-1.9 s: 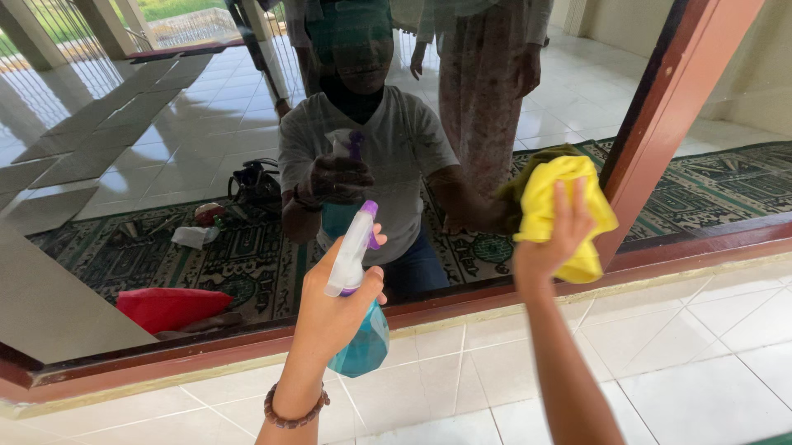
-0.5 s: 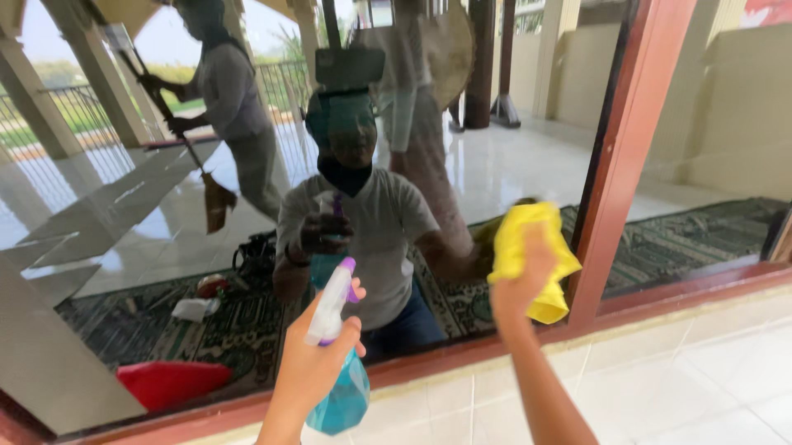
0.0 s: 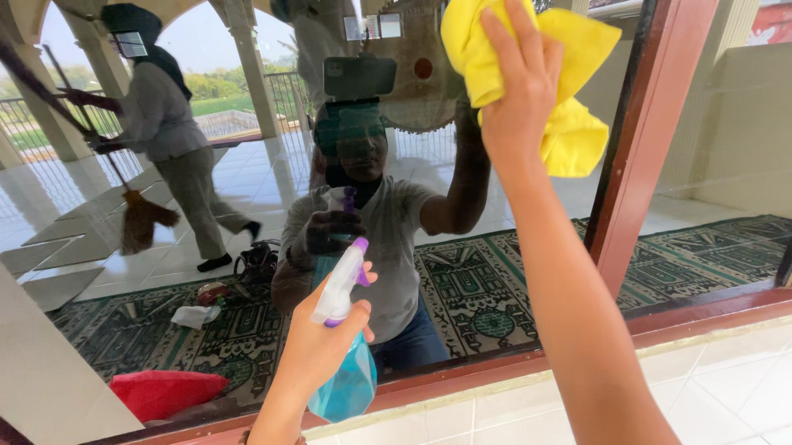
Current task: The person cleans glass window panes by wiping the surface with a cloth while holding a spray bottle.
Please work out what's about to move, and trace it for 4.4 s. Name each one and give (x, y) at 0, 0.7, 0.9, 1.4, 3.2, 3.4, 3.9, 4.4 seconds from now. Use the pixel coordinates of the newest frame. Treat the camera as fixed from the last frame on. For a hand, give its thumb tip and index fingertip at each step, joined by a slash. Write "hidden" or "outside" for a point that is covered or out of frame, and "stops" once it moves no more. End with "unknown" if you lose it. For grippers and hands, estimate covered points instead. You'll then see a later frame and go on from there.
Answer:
blue spray bottle: (343, 334) (406, 284) (408, 284) (403, 290) (337, 329) (339, 340) (325, 375) (287, 398)
yellow cloth: (532, 77) (566, 131) (511, 185) (545, 145) (586, 91) (550, 227) (522, 193) (566, 113)
left hand: (365, 308)/(364, 259) (434, 263)/(433, 219) (434, 262)/(431, 212) (429, 269)/(427, 215) (357, 314)/(358, 256) (360, 322)/(361, 264) (347, 354)/(353, 302) (305, 382)/(299, 322)
right hand: (496, 92)/(478, 34) (529, 147)/(534, 101) (507, 185)/(479, 156) (546, 157)/(513, 117) (554, 94)/(555, 59) (530, 242)/(542, 210) (490, 214)/(502, 171) (545, 125)/(548, 63)

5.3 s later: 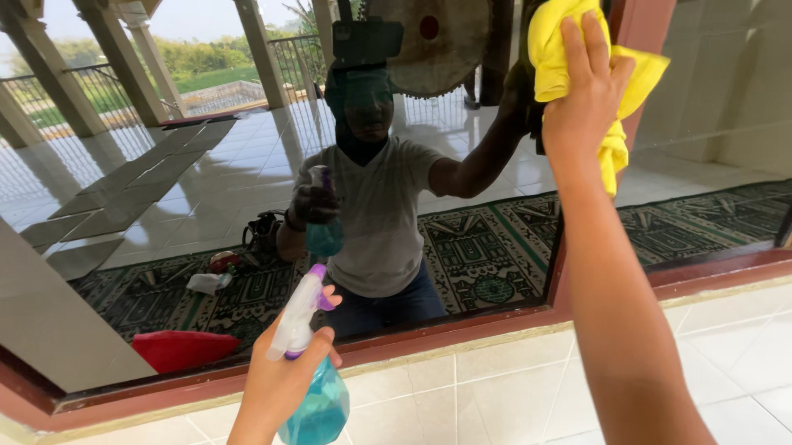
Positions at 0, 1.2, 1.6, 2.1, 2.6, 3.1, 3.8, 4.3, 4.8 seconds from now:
blue spray bottle: (308, 358) (340, 334) (305, 295) (281, 287) (241, 343) (226, 358) (222, 349) (176, 373) (132, 399)
yellow cloth: (592, 80) (457, 139) (485, 85) (444, 94) (426, 55) (395, 88) (411, 61) (226, 160) (254, 105)
left hand: (329, 334)/(327, 285) (360, 309)/(359, 266) (331, 266)/(330, 231) (309, 253)/(307, 232) (273, 313)/(277, 275) (257, 326)/(262, 284) (246, 321)/(247, 274) (198, 342)/(200, 293) (157, 366)/(155, 314)
right hand: (561, 91)/(544, 31) (428, 158)/(411, 120) (440, 98)/(420, 68) (421, 96)/(390, 42) (391, 80)/(351, 48) (387, 114)/(337, 88) (390, 85)/(352, 26) (218, 164)/(147, 154) (243, 131)/(176, 88)

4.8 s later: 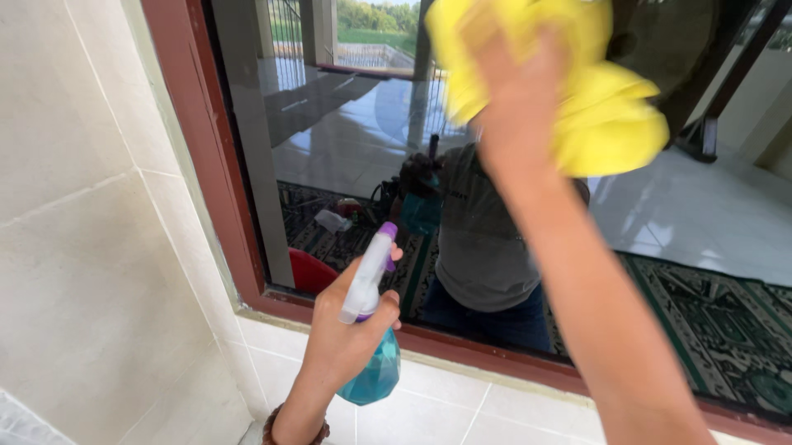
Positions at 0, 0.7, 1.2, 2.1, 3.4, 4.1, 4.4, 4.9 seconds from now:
blue spray bottle: (368, 318) (383, 346) (372, 343) (384, 307) (319, 320) (349, 329) (384, 348) (421, 356)
yellow cloth: (544, 77) (561, 268) (685, 239) (587, 124) (408, 195) (446, 291) (518, 362) (511, 290)
left hand: (395, 298)/(396, 250) (404, 329)/(404, 276) (396, 326)/(398, 278) (412, 284)/(401, 220) (340, 296)/(315, 233) (371, 311)/(356, 257) (404, 331)/(386, 273) (438, 343)/(423, 283)
right hand: (511, 100)/(483, 43) (532, 264)/(521, 236) (633, 242)/(657, 207) (576, 132)/(554, 70) (367, 215)/(331, 179) (418, 290)/(388, 265) (512, 362)/(469, 351) (492, 293)/(467, 268)

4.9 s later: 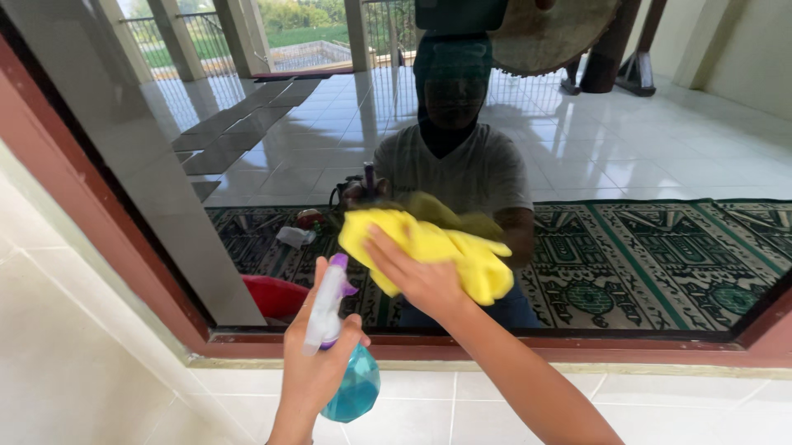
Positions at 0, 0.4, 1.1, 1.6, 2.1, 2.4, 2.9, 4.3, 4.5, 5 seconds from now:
blue spray bottle: (339, 342) (351, 349) (369, 327) (315, 203) (287, 171) (304, 160) (355, 114) (497, 59) (545, 23) outside
yellow cloth: (427, 253) (716, 162) (649, 51) outside (474, 31) (408, 52) (514, 27) outside (661, 19) (655, 47)
left hand: (354, 324)/(329, 267) (367, 329)/(339, 266) (391, 293)/(349, 226) (341, 175)/(316, 110) (311, 148)/(293, 93) (329, 141)/(314, 85) (380, 96)/(382, 53) (528, 37)/(527, 3) outside outside
right hand: (411, 261)/(378, 242) (658, 161)/(689, 120) (587, 62)/(587, 0) (503, 12)/outside (461, 54)/(430, 4) (390, 68)/(357, 25) (494, 52)/outside outside (631, 33)/outside (618, 77)/(636, 17)

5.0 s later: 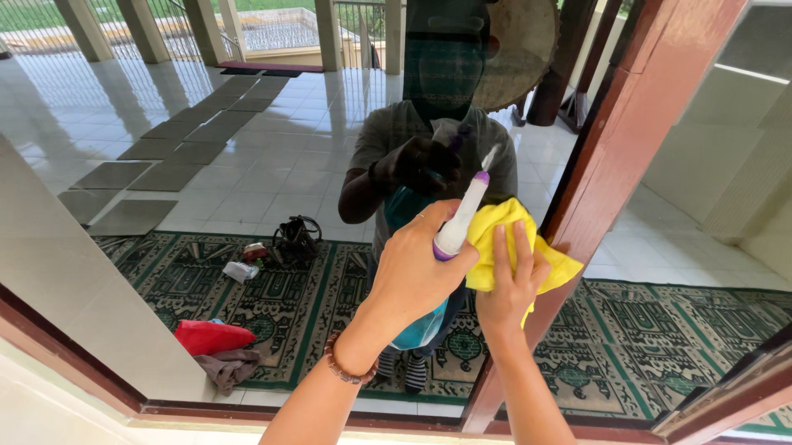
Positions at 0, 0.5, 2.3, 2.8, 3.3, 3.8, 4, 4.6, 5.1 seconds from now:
blue spray bottle: (439, 262) (385, 360) (372, 226) (345, 270) (338, 292) (338, 290) (340, 294) (339, 301) (331, 308)
yellow cloth: (517, 253) hidden hidden (599, 18) (497, 88) (496, 74) (531, 8) (500, 91) (447, 155)
left hand: (469, 247)/(461, 205) (406, 349)/(403, 283) (407, 212)/(409, 124) (378, 263)/(376, 171) (366, 282)/(361, 195) (365, 281)/(360, 200) (369, 282)/(364, 203) (366, 286)/(358, 206) (357, 296)/(353, 221)

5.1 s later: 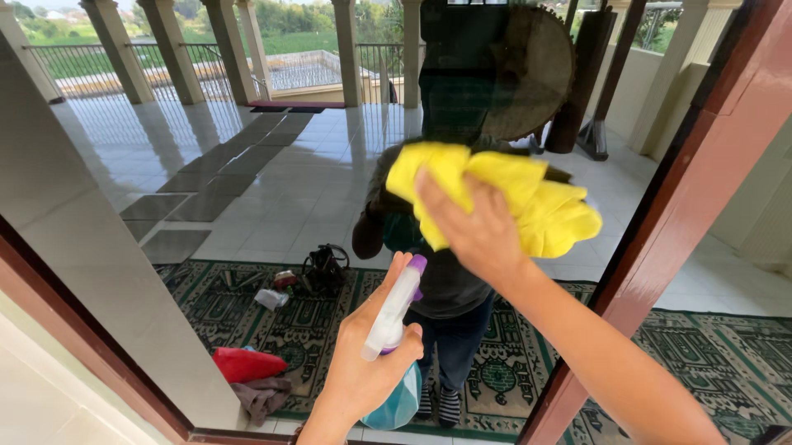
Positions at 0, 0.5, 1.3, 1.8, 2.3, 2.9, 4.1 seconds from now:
blue spray bottle: (392, 346) (387, 344) (378, 362) (383, 358) (374, 354) (366, 371) (425, 231)
yellow cloth: (495, 200) (496, 193) (498, 182) (517, 142) (616, 46) (624, 60) (557, 152)
left hand: (417, 335)/(410, 263) (409, 336)/(394, 262) (398, 348)/(384, 277) (404, 341)/(385, 270) (393, 345)/(374, 272) (385, 357)/(362, 285) (450, 215)/(442, 147)

